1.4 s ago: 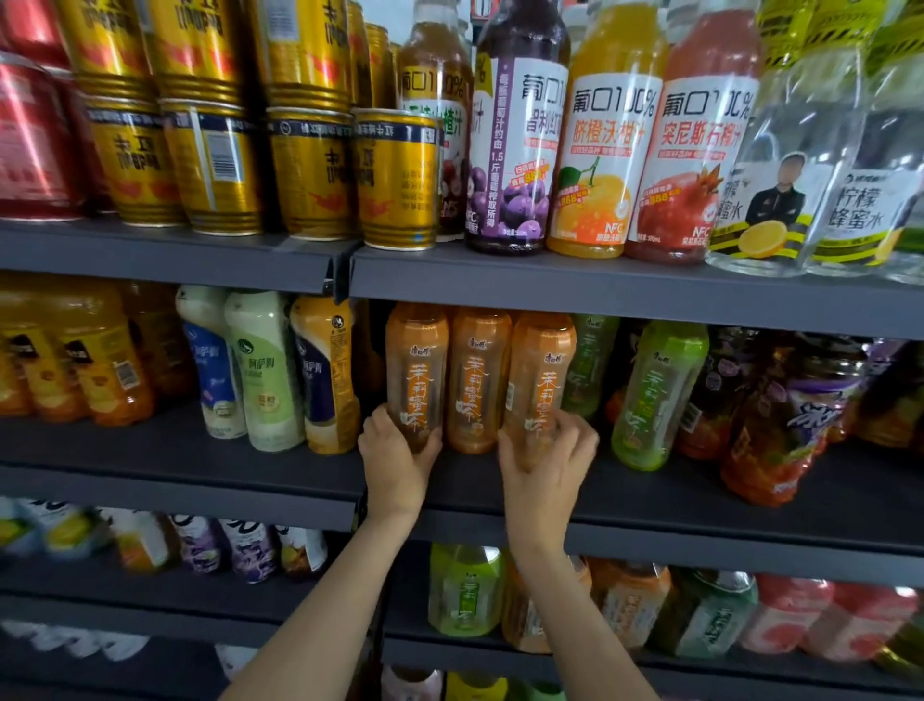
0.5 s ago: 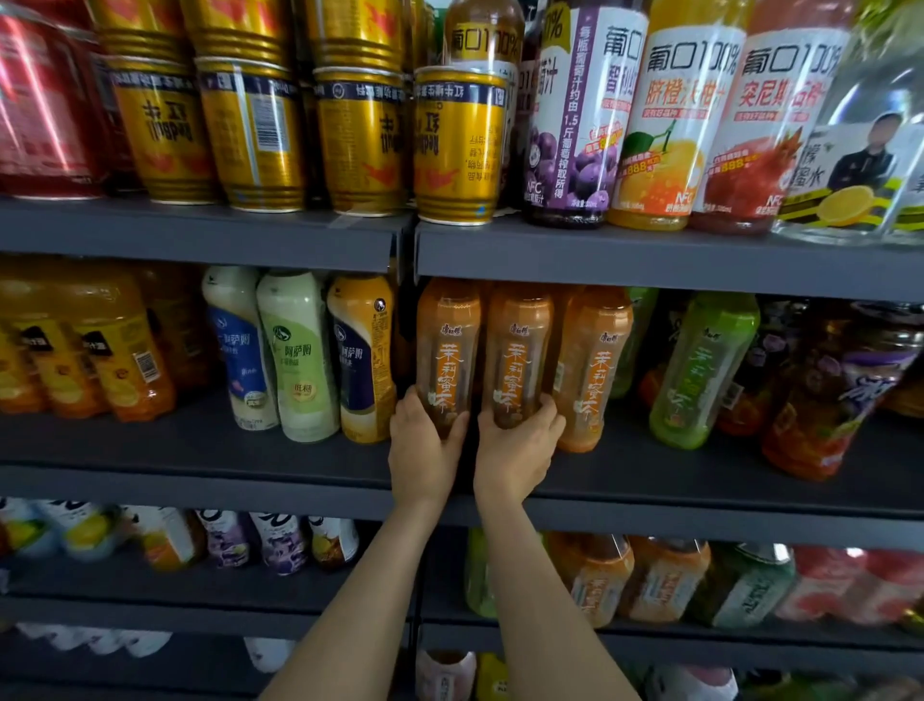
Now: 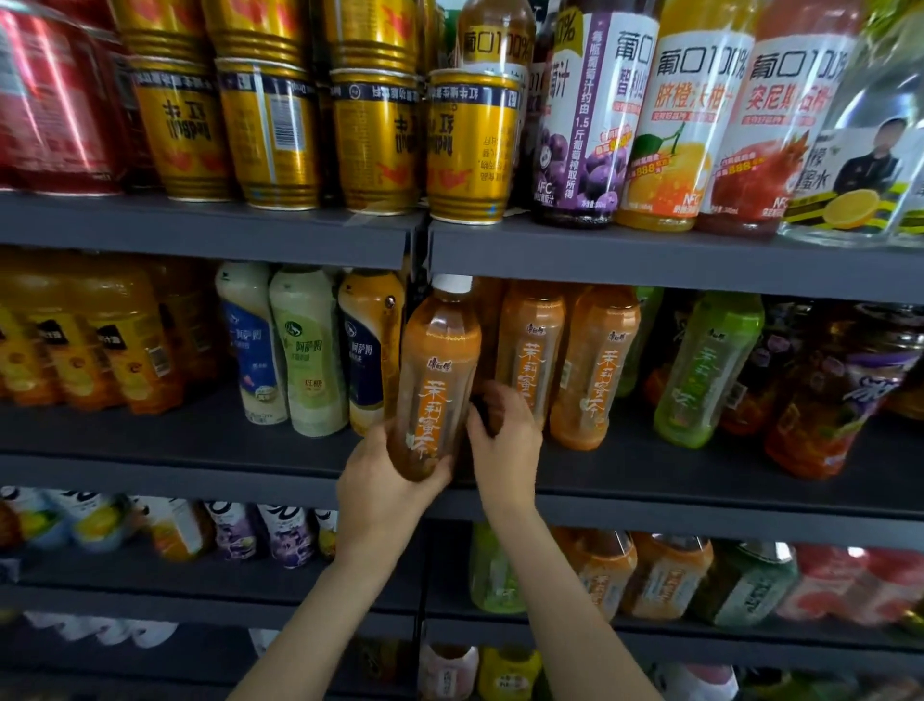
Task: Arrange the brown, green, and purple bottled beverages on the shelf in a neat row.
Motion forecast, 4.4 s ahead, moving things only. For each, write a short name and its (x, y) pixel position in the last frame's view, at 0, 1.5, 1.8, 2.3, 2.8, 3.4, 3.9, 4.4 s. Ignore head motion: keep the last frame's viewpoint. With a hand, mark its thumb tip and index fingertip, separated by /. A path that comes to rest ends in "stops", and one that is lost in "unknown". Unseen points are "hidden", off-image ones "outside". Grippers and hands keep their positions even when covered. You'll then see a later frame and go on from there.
brown jasmine tea bottle: (436, 379) (381, 377) (425, 372) (435, 364) (412, 392) (439, 410) (468, 364) (464, 348)
brown jasmine tea bottle: (487, 318) (455, 332) (467, 323) (467, 323) (467, 323) (467, 323) hidden hidden
left hand: (449, 459)/(407, 425) (409, 464)/(365, 435) (466, 435)/(421, 419) (479, 418)/(418, 411) (452, 461)/(398, 425) (465, 491)/(413, 448) (491, 430)/(432, 399) (482, 412)/(433, 384)
right hand: (469, 403)/(480, 382) (445, 391)/(472, 358) (506, 409)/(553, 387) (502, 410)/(556, 390) (498, 412)/(553, 391) (502, 418)/(551, 393) (501, 413)/(550, 392) (499, 409)/(548, 391)

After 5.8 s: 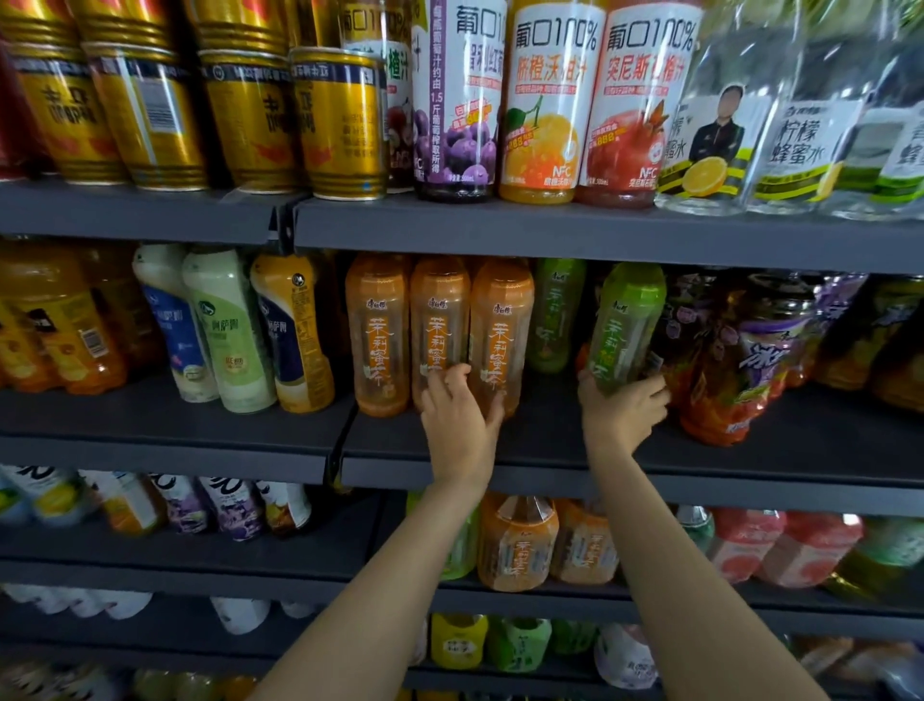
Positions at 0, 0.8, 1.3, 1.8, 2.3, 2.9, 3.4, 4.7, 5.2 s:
green tea bottle: (624, 332) (454, 360) (444, 349) (446, 356) (574, 353) (562, 340) (556, 335) (596, 331) (596, 331)
green tea bottle: (554, 314) (554, 314) (559, 302) (552, 315) (547, 293) stops
left hand: (497, 392)/(466, 365) (490, 371)/(448, 352) (473, 371)/(431, 349) (479, 373)/(436, 348) (599, 376)/(547, 344) (503, 402)/(465, 384) (498, 412)/(465, 385) (659, 381)/(619, 354) (688, 366)/(655, 340)
right hand: (584, 373)/(648, 378) (547, 369)/(567, 351) (540, 340)/(567, 344) (531, 369)/(563, 361) (555, 449)/(554, 390) (537, 402)/(570, 369) (539, 393)/(572, 365) (701, 397)/(739, 369) (703, 393)/(749, 369)

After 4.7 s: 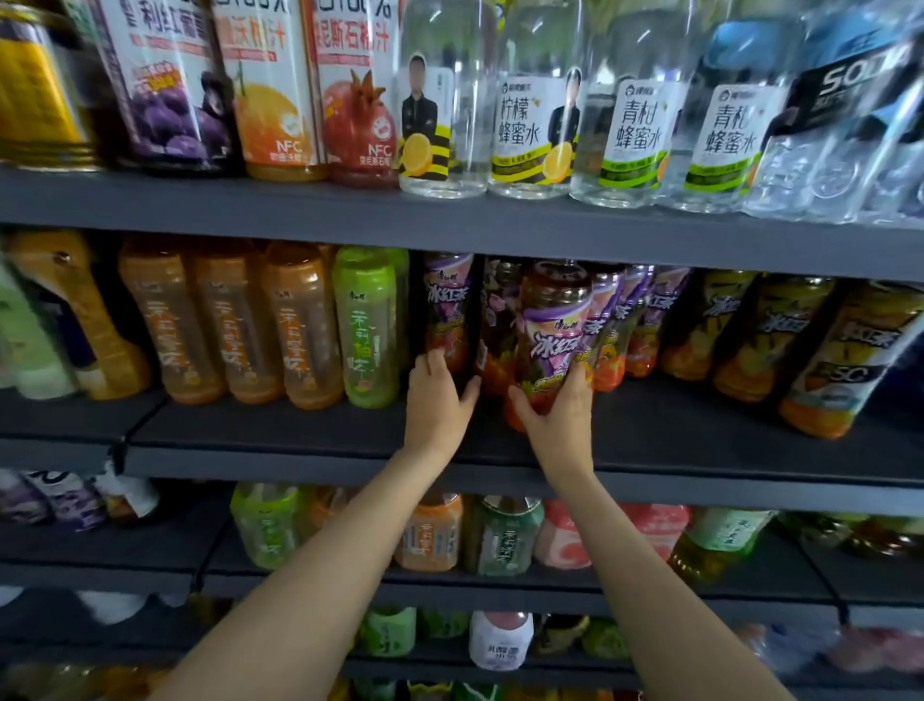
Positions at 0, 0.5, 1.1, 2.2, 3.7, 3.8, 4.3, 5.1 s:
purple iced tea bottle: (500, 321) (496, 315) (462, 329) (448, 328) (470, 322) (470, 322) (461, 323) (444, 327)
purple iced tea bottle: (549, 343) (549, 341) (550, 342) (544, 344) (383, 345) (383, 344) (416, 349) (502, 333)
left hand: (475, 370)/(444, 343) (513, 356)/(488, 329) (482, 383)/(437, 348) (448, 373)/(418, 345) (426, 376)/(378, 341) (427, 376)/(378, 340) (459, 381)/(408, 345) (448, 385)/(404, 357)
right hand: (511, 387)/(558, 359) (514, 383)/(567, 359) (513, 383)/(567, 358) (510, 386)/(564, 362) (495, 334)/(528, 319) (494, 336)/(525, 328) (517, 391)/(528, 368) (493, 391)/(529, 365)

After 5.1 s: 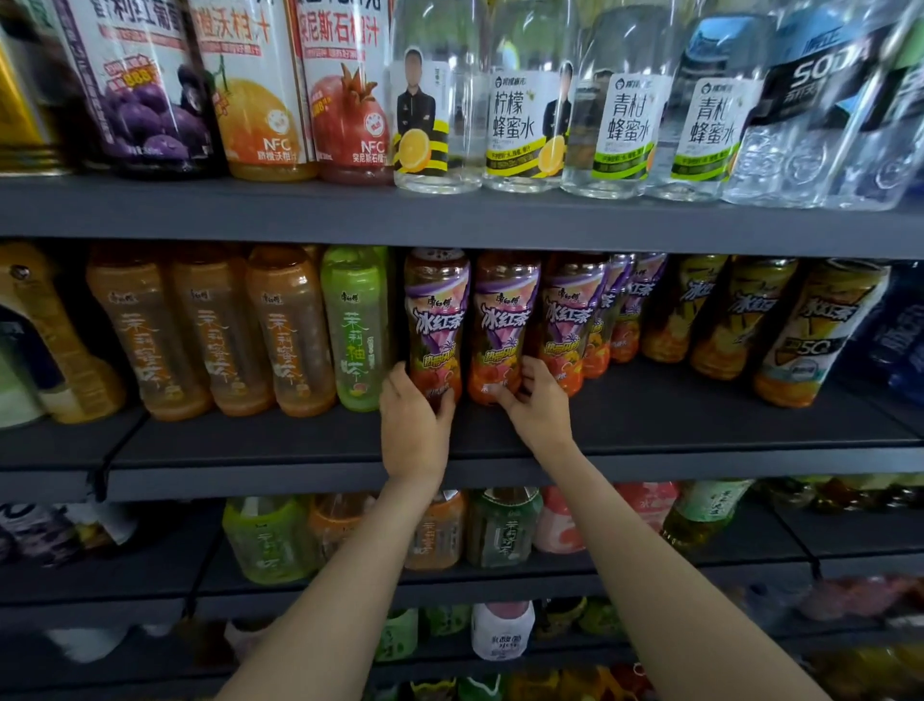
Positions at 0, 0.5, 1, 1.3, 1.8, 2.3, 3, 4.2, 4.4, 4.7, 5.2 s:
purple iced tea bottle: (567, 321) (567, 321) (579, 334) (549, 342) (489, 344) (490, 342) (577, 331) (571, 322) stops
purple iced tea bottle: (637, 305) (637, 305) (637, 305) (637, 305) (637, 305) (637, 305) (637, 305) (643, 301) (643, 303) (639, 299) (665, 327)
purple iced tea bottle: hidden hidden hidden (578, 304) (557, 298) (551, 298) hidden hidden hidden hidden hidden
left hand: (445, 382)/(397, 357) (449, 382)/(405, 358) (439, 378)/(399, 361) (570, 379)/(503, 357) (499, 376)/(454, 354) (505, 375)/(457, 354) (586, 394)/(533, 357) (578, 375)/(527, 337) stops
right hand: (488, 385)/(520, 357) (536, 375)/(567, 362) (547, 390)/(580, 351) (525, 422)/(526, 386) (546, 352)/(568, 318) (548, 351)/(567, 331) (598, 381)/(612, 361) (579, 350)/(615, 336) (604, 340)/(638, 334) (615, 329)/(650, 322) (634, 371)/(672, 363)

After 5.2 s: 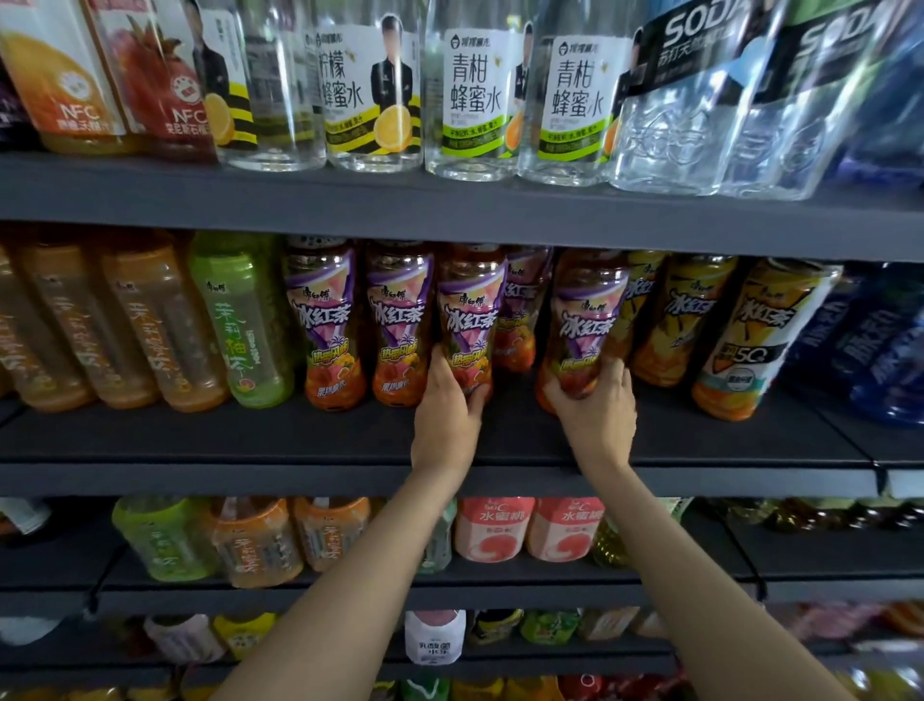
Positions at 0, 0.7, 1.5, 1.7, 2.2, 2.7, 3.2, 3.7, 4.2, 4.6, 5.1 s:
purple iced tea bottle: (582, 327) (533, 320) stops
yellow iced tea bottle: (681, 319) (681, 319) (681, 319) (688, 311) (646, 321) (590, 341) (593, 337) (611, 324) (611, 325) (618, 327) (618, 327)
yellow iced tea bottle: (635, 296) (635, 296) (635, 296) (635, 296) (635, 300) (635, 305) (616, 287) hidden hidden hidden hidden
white and yellow iced tea bottle: (762, 340) (762, 340) (762, 340) (762, 340) (762, 340) (762, 340) (762, 340) (762, 340) (762, 340) (762, 340) (727, 334)
left hand: (487, 377)/(436, 336) (484, 379)/(435, 337) (525, 400)/(517, 366) (613, 381)/(601, 343) (604, 380)/(580, 352) (601, 382)/(560, 353) (599, 380)/(560, 349) (618, 365)/(578, 339) (549, 384)/(514, 353) (542, 389)/(523, 362) (724, 387)/(686, 347)
right hand: (549, 374)/(595, 367) (504, 367)/(554, 354) (595, 364)/(640, 356) (653, 357)/(722, 328) (630, 369)/(667, 356) (617, 353)/(643, 327) (588, 354)/(604, 327) (599, 411)/(608, 376) (583, 395)/(606, 369) (617, 389)/(647, 355) (708, 391)/(727, 365)

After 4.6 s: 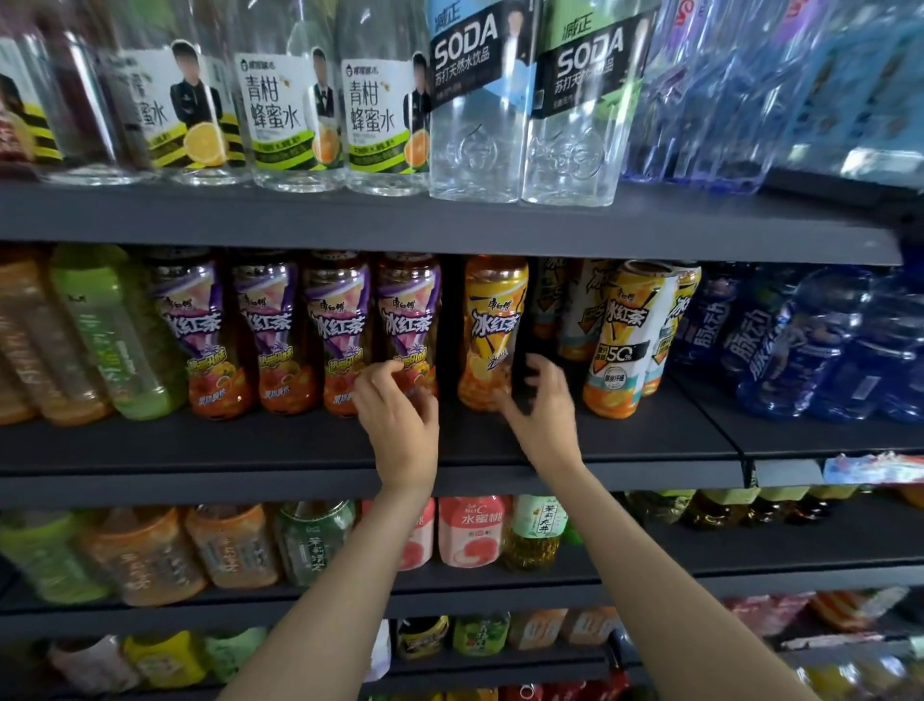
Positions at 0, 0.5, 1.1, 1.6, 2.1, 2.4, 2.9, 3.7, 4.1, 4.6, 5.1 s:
white and yellow iced tea bottle: (628, 340) (601, 335) (558, 316) (553, 317) (563, 332) (560, 340) (558, 335) (556, 335) (555, 335) (572, 327) (582, 327)
white and yellow iced tea bottle: (676, 321) (676, 321) (667, 321) (657, 325) (682, 329) (701, 330) (695, 332) (695, 332) (695, 332) (685, 330) (634, 335)
white and yellow iced tea bottle: (547, 296) (547, 296) (547, 296) (547, 296) (547, 296) (547, 296) (571, 298) (569, 305) (574, 306) hidden hidden
left hand: (420, 393)/(399, 366) (596, 385)/(562, 348) (567, 346)/(520, 319) (568, 357)/(521, 338) (576, 384)/(532, 362) (577, 398)/(525, 375) (575, 398)/(524, 376) (575, 396)/(524, 370) (572, 397)/(524, 370) (588, 381)/(543, 357) (591, 378)/(557, 354)
right hand: (495, 391)/(528, 358) (589, 391)/(608, 366) (620, 372)/(666, 354) (617, 371)/(649, 359) (643, 376)/(680, 366) (655, 368)/(704, 344) (571, 342)/(609, 310) (561, 358)/(586, 346) (577, 374)/(599, 356) (649, 373)/(682, 368) (606, 389)/(645, 367)

